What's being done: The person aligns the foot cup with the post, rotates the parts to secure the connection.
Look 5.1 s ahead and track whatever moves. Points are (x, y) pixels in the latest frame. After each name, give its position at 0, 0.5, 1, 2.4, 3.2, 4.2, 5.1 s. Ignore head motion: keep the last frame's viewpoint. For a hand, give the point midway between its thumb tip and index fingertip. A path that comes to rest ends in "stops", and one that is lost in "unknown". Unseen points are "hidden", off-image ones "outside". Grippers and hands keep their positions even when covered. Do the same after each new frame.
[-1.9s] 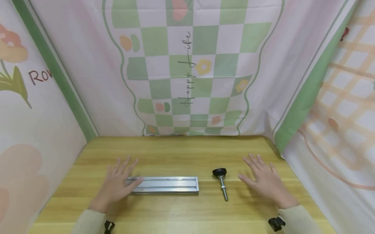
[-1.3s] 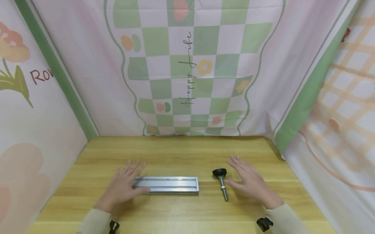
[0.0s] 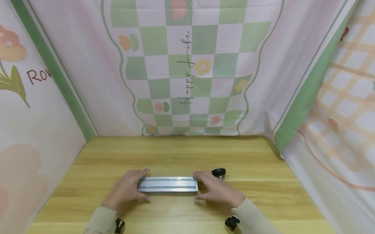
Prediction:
silver aluminum profile post: (162, 185) (162, 185) (162, 185) (164, 180) (169, 171) (177, 161) (183, 159)
left hand: (157, 184) (158, 186) (158, 186) (159, 183) (164, 177) (177, 171) (186, 169)
right hand: (201, 185) (199, 185) (198, 186) (199, 178) (201, 165) (204, 143) (202, 142)

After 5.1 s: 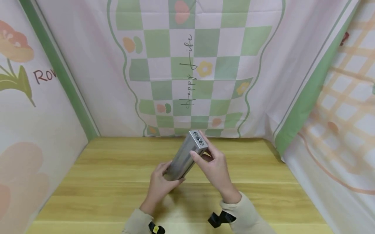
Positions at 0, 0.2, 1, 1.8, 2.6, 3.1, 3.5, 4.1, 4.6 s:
left hand: (187, 170) (187, 170) (191, 172) (195, 173) (198, 173) (198, 172) (196, 160) (196, 144) (196, 145)

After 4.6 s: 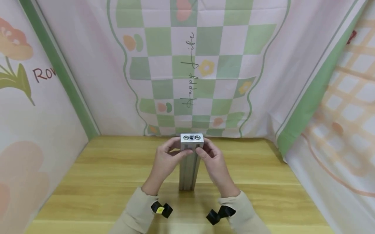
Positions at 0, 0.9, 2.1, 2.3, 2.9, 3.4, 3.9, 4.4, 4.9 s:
black foot cup with threaded stem: (225, 177) (225, 177) (222, 183) (223, 183) (222, 182) (223, 178) (226, 160) (223, 150) (224, 132)
right hand: (205, 143) (223, 151) (222, 171) (221, 172) (221, 171) (228, 166) (234, 146) (236, 135) (245, 114)

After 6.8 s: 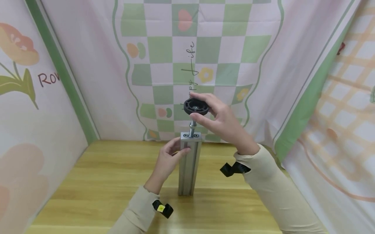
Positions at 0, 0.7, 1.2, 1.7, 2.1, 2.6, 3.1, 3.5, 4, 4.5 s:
right hand: (199, 105) (205, 100) (202, 106) (207, 105) (206, 104) (204, 106) (206, 99) (204, 104) stops

